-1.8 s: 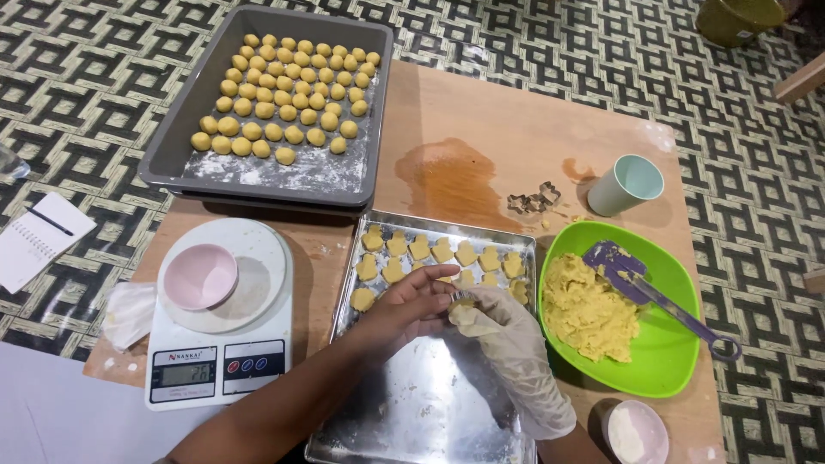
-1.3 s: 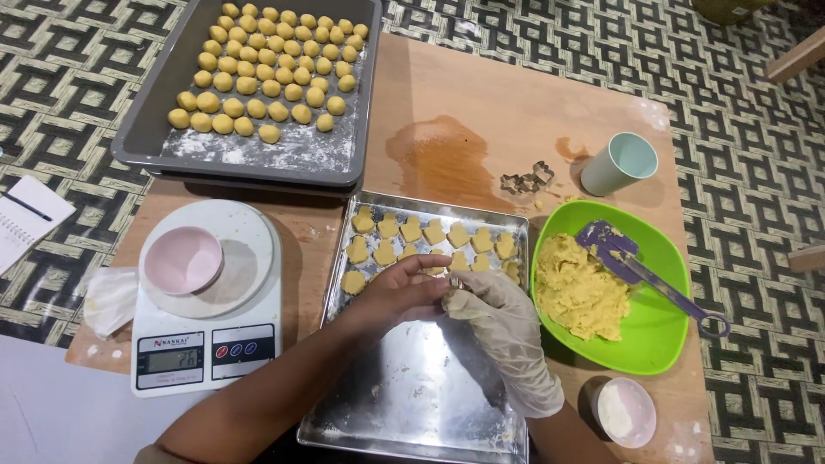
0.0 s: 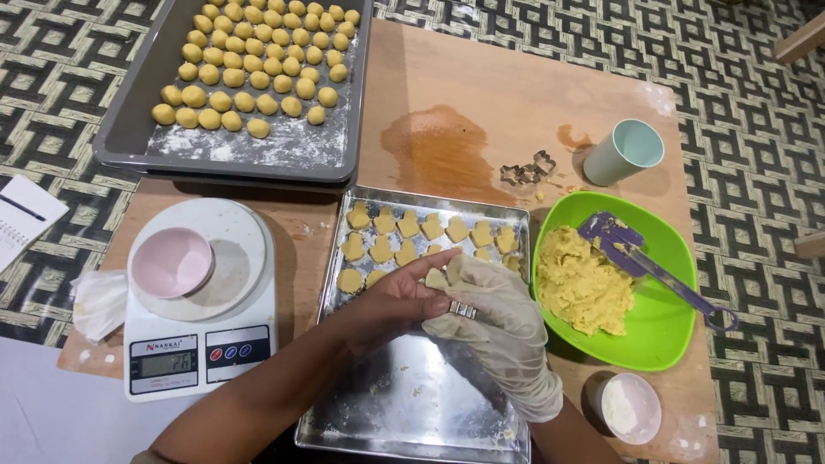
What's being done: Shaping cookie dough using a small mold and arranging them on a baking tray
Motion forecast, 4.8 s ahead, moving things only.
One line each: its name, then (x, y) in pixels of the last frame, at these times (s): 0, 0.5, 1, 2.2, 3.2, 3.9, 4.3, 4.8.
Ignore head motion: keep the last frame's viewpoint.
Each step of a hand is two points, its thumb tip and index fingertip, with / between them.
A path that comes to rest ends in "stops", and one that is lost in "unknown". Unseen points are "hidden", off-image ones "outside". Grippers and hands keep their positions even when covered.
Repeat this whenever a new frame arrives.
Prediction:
small fluted metal cookie mold with dough: (462, 309) (464, 304) (460, 298) (461, 294) (455, 291) (440, 269) stops
left hand: (440, 310)/(458, 256) (442, 304)/(455, 255) (440, 296)/(452, 251) (439, 294)/(453, 252) (437, 292)/(449, 251) (425, 268)/(430, 238) stops
right hand: (428, 330)/(439, 290) (428, 321)/(436, 281) (429, 329)/(451, 272) (442, 312)/(456, 270) (440, 315)/(458, 266) (431, 342)/(502, 246) (432, 335)/(503, 246) (434, 334)/(514, 251)

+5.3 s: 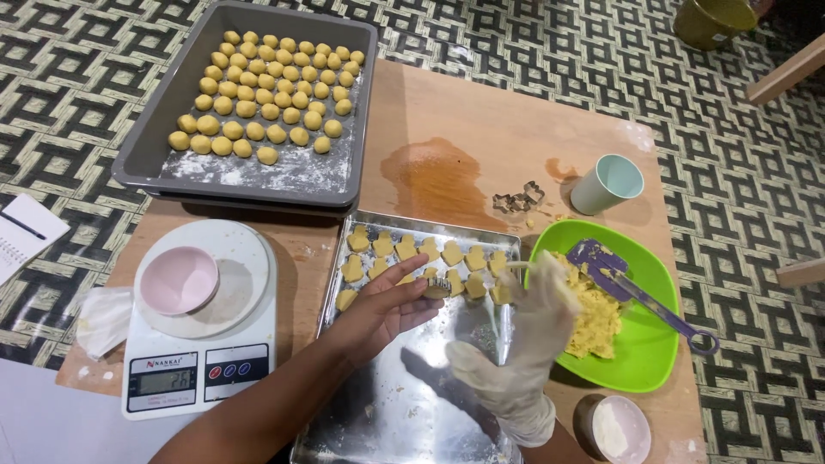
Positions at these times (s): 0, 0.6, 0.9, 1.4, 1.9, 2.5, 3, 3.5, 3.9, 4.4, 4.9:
small fluted metal cookie mold with dough: (437, 289) (438, 287) (438, 290) (449, 309) (459, 331) (453, 334) (453, 326) (452, 330) (456, 332) stops
left hand: (419, 286)/(428, 259) (419, 286)/(427, 257) (422, 289)/(429, 260) (431, 312)/(442, 266) (437, 337)/(454, 273) (439, 346)/(452, 272) (443, 357)/(437, 249) (442, 354)/(460, 308) (449, 354)/(457, 298) (450, 360)/(462, 314) (448, 356)/(460, 305)
right hand: (450, 350)/(542, 267) (463, 341)/(578, 280) (441, 340)/(509, 259) (444, 333)/(452, 278) (438, 342)/(443, 311) (422, 353)/(435, 298) (438, 339)/(449, 290) (458, 331)/(454, 319) (480, 316)/(459, 325) (451, 337)/(446, 327) (484, 311)/(465, 316)

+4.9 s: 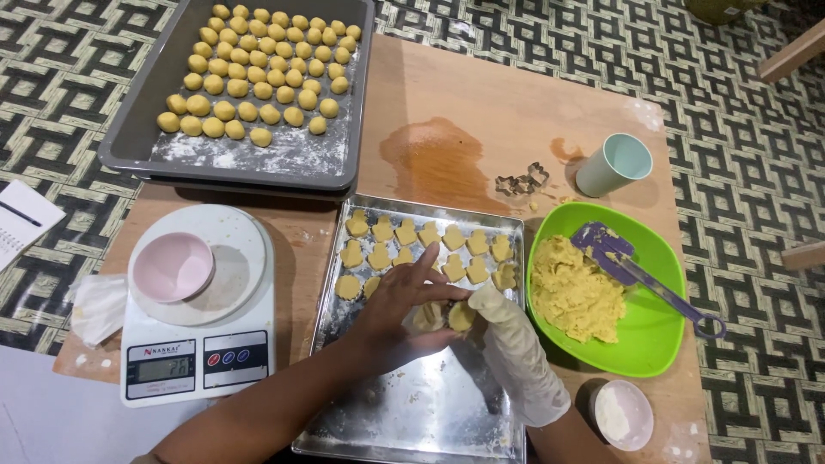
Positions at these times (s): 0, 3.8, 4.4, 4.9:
small fluted metal cookie mold with dough: (460, 316) (449, 295) (447, 296) (438, 307)
left hand: (449, 344)/(460, 293) (447, 323)/(433, 241) (444, 312)/(430, 246) (448, 325)/(451, 280)
right hand: (485, 298)/(466, 303) (666, 392)/(617, 343) (445, 294)/(433, 294) (468, 288)/(473, 266)

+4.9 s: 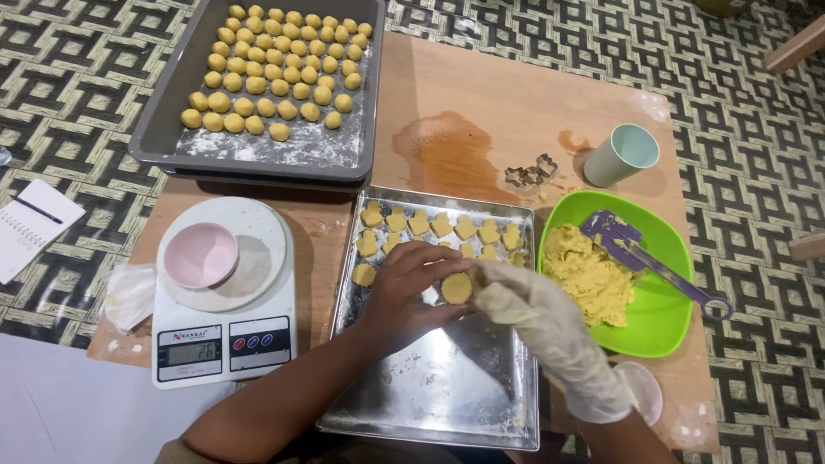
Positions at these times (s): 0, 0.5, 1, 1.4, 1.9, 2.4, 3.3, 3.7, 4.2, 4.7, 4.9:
left hand: (467, 306)/(470, 262) (470, 309)/(469, 262) (472, 312)/(471, 263) (469, 314)/(469, 267) (471, 308)/(468, 262) (468, 307)/(480, 276) (466, 308)/(473, 277) (466, 311)/(474, 276) (460, 311)/(474, 277) (464, 310)/(470, 279) (465, 309)/(471, 271)
right hand: (485, 272)/(489, 250) (770, 398)/(726, 368) (610, 407)/(633, 367) (736, 383)/(703, 355) (493, 270)/(478, 260) (463, 290)/(458, 286) (473, 288)/(460, 280) (479, 296)/(462, 288) (470, 296)/(452, 295) (468, 277)/(461, 278) (481, 277)/(472, 278)

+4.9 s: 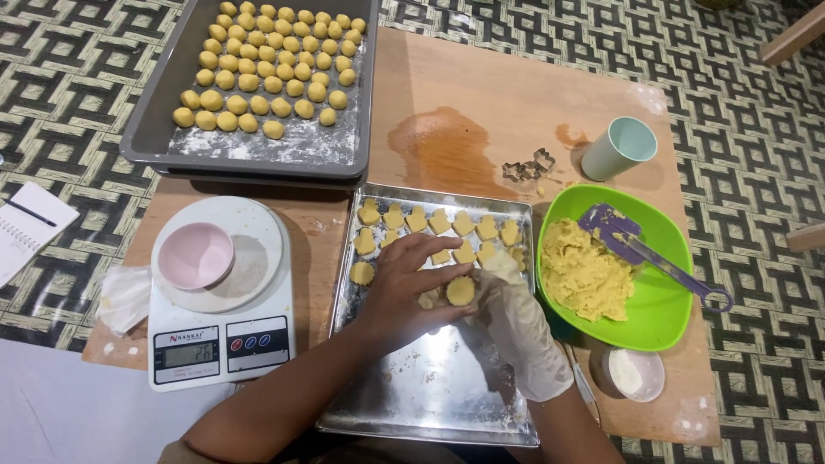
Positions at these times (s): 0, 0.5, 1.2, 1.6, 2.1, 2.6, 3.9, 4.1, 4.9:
small fluted metal cookie mold with dough: (460, 291) (459, 287) (422, 240) (469, 298) (463, 304) (467, 300) (463, 296) (463, 295) (458, 286)
left hand: (467, 310)/(473, 272) (471, 313)/(472, 266) (400, 227)/(453, 237) (453, 300)/(469, 305) (455, 299)/(462, 313) (454, 293)/(468, 315) (456, 287)/(468, 309) (452, 284)/(463, 311) (449, 279)/(466, 299)
right hand: (481, 278)/(473, 279) (471, 300)/(465, 281) (463, 271)/(466, 246) (438, 309)/(448, 273) (440, 310)/(444, 282) (437, 312)/(444, 269) (422, 321)/(438, 272) (433, 315)/(444, 274) (423, 320)/(445, 264)

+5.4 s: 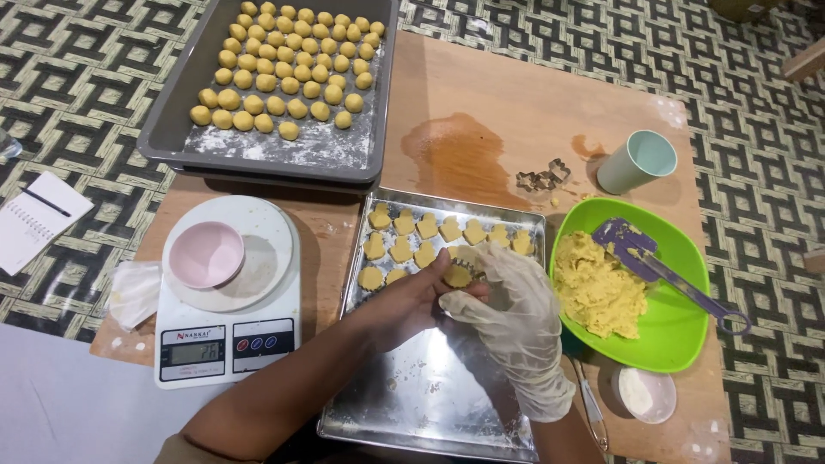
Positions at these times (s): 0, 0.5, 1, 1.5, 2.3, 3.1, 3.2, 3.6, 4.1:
small fluted metal cookie mold with dough: (459, 273) (477, 294) (464, 285) (464, 292) (465, 288) stops
left hand: (442, 252)/(482, 286) (460, 286)/(474, 295) (475, 312)/(473, 261) (474, 317)/(474, 268) (475, 325)/(471, 271) (484, 320)/(473, 269) (484, 325)/(472, 272) (484, 332)/(468, 274) (483, 325)/(468, 271)
right hand: (451, 307)/(478, 254) (447, 318)/(471, 264) (492, 291)/(482, 273) (482, 289)/(476, 286) (487, 294)/(475, 281) (581, 375)/(593, 311) (534, 377)/(565, 319) (468, 347)/(477, 315) (503, 332)/(488, 317)

